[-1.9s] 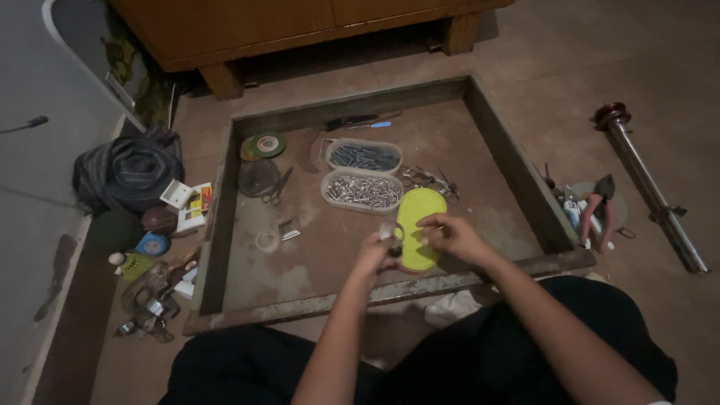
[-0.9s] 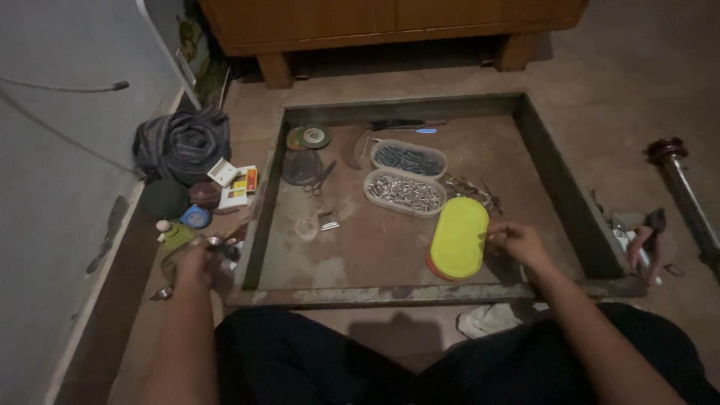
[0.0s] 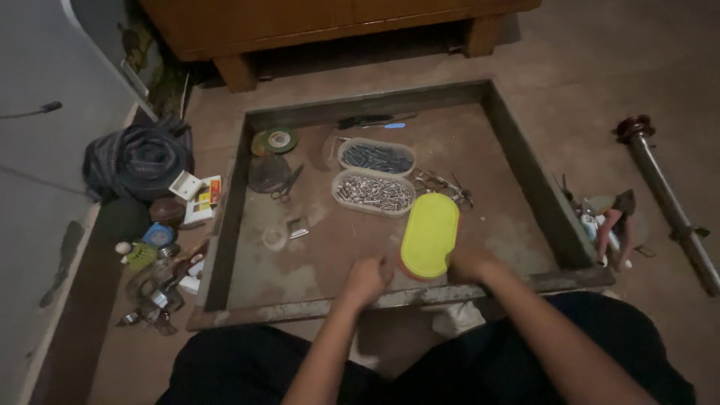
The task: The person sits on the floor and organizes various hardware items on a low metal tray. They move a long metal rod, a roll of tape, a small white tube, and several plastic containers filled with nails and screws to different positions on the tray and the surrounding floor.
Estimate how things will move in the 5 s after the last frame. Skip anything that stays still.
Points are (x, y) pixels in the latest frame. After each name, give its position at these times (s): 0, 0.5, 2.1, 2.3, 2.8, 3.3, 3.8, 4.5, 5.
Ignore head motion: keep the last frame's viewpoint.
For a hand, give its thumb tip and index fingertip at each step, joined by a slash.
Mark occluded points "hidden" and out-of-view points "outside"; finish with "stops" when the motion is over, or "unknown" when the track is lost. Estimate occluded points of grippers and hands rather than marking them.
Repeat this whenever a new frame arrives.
left hand: (390, 272)/(384, 261) (400, 289)/(391, 274) (342, 220)/(320, 208) (341, 217)/(318, 203) (343, 215)/(321, 201) stops
right hand: (455, 279)/(455, 270) (441, 291)/(425, 290) (397, 254)/(396, 251) (380, 178)/(382, 167) (377, 141)/(377, 125) (373, 132)/(375, 127) (368, 140)/(365, 124) (369, 133)/(362, 127) (366, 136)/(370, 136)

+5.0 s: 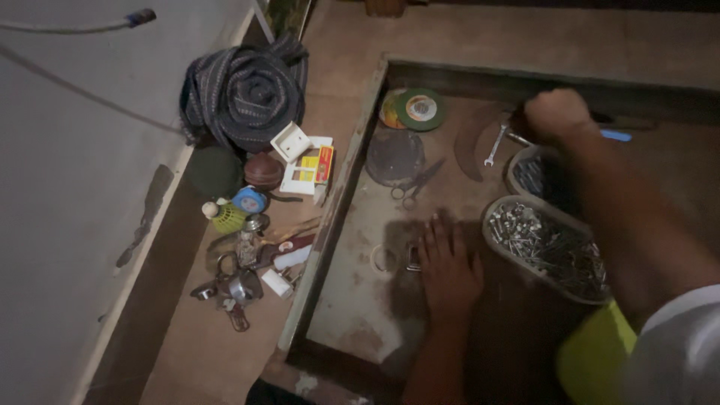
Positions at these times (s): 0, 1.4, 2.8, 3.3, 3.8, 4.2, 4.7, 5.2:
flat black strip: (557, 117) (679, 346) outside outside outside stops
oval tub of silver screws: (548, 247) (548, 247) (548, 247) (548, 247) (548, 247) (548, 247) (538, 249) (552, 306)
left hand: (477, 256)/(452, 221) (596, 352)/(602, 349) (557, 336)/(552, 324) (560, 339)/(556, 330) (572, 358)/(572, 347) (567, 353)/(565, 336) (570, 361)/(568, 344) (538, 347)/(528, 324)
right hand: (538, 124)/(543, 124) outside outside outside outside (558, 336)/(564, 296) (550, 315)/(563, 298) (552, 347)/(601, 300)

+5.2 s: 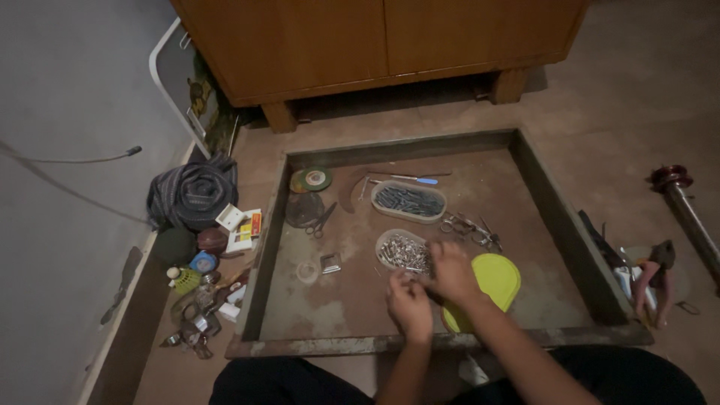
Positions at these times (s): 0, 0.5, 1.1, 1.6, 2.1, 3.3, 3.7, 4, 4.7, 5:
left hand: (414, 286)/(405, 274) (373, 279)/(370, 281) (380, 270)/(368, 262) (376, 271)/(374, 264) (377, 261)/(370, 257) (383, 253)/(377, 243) (382, 254)/(379, 247) (383, 255)/(380, 249) (400, 268)/(391, 250) (400, 270)/(393, 250)
right hand: (419, 280)/(431, 242) (418, 288)/(426, 243) (417, 286)/(427, 242) (416, 286)/(427, 247) (416, 286)/(427, 246) (421, 282)/(420, 271) (425, 276)/(423, 272) (421, 263)/(421, 258) (423, 286)/(429, 237) (422, 284)/(429, 236)

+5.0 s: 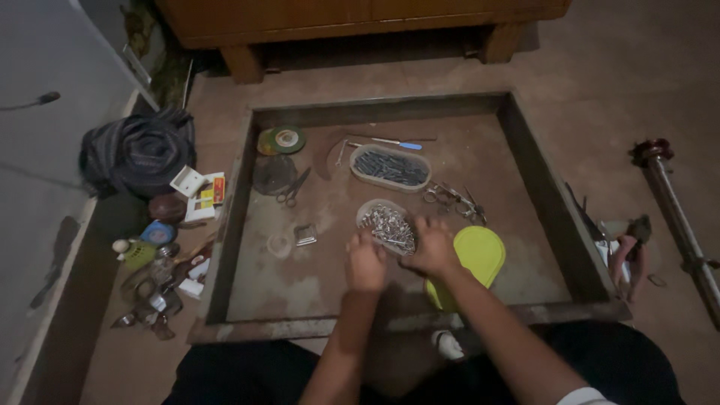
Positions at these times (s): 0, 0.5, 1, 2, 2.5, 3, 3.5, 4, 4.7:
oval tub of silver screws: (389, 227) (406, 216) (471, 197) (709, 290) (677, 304) (680, 298) (662, 314) (659, 265) hidden
left hand: (378, 248)/(371, 227) (378, 258)/(362, 239) (378, 259)/(363, 241) (373, 257)/(362, 241) (370, 254)/(360, 241) (368, 253)/(358, 241) (372, 255)/(360, 243) stops
right hand: (402, 263)/(411, 212) (413, 248)/(436, 208) (477, 234)/(507, 189) (668, 307)/outside (636, 321)/(706, 327) (638, 315)/(717, 325) (632, 334)/(702, 334) (634, 273)/(698, 274) (623, 211)/(676, 207)

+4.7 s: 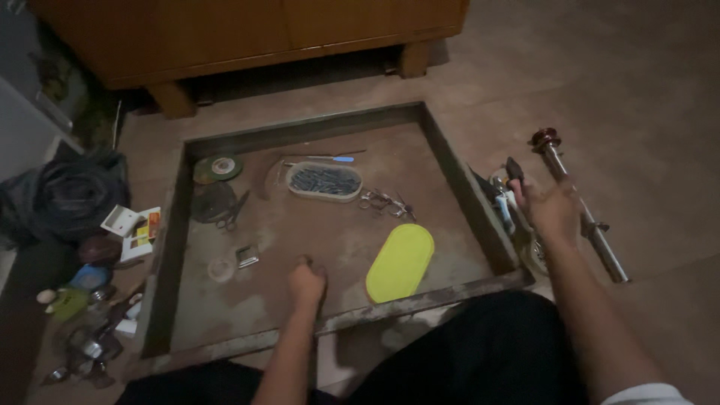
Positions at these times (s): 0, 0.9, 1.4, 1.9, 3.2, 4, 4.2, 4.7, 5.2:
oval tub of dark nails: (324, 182) (324, 182) (324, 182) (324, 182) (332, 239) (565, 201) (588, 223) (567, 230) (567, 242)
left hand: (320, 268)/(308, 259) (328, 268)/(317, 261) (329, 269)/(320, 261) (330, 268)/(319, 260) (337, 264)/(337, 260) stops
right hand: (525, 186)/(564, 176) (398, 255)/(413, 229) (396, 241)/(410, 217) (340, 231)/(345, 199) (337, 282)/(356, 224) (533, 228)/(595, 210) (555, 244)/(617, 236) (537, 253)/(595, 239) (493, 214)/(523, 182)

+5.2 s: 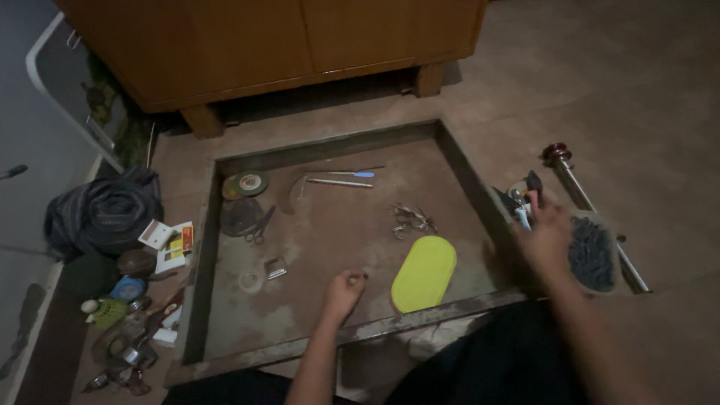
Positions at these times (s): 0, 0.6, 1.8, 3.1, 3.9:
yellow oval lid stacked on red lid: (424, 273) (421, 275) (417, 276) (414, 272) (393, 262)
left hand: (363, 279)/(360, 277) (362, 280)/(360, 277) (377, 304)/(388, 305) (382, 313)/(388, 299) (382, 289)/(384, 295)
right hand: (513, 225)/(541, 194) (421, 278)/(444, 245) (417, 271)/(428, 250) (433, 273)/(441, 263) (410, 250)/(401, 254)

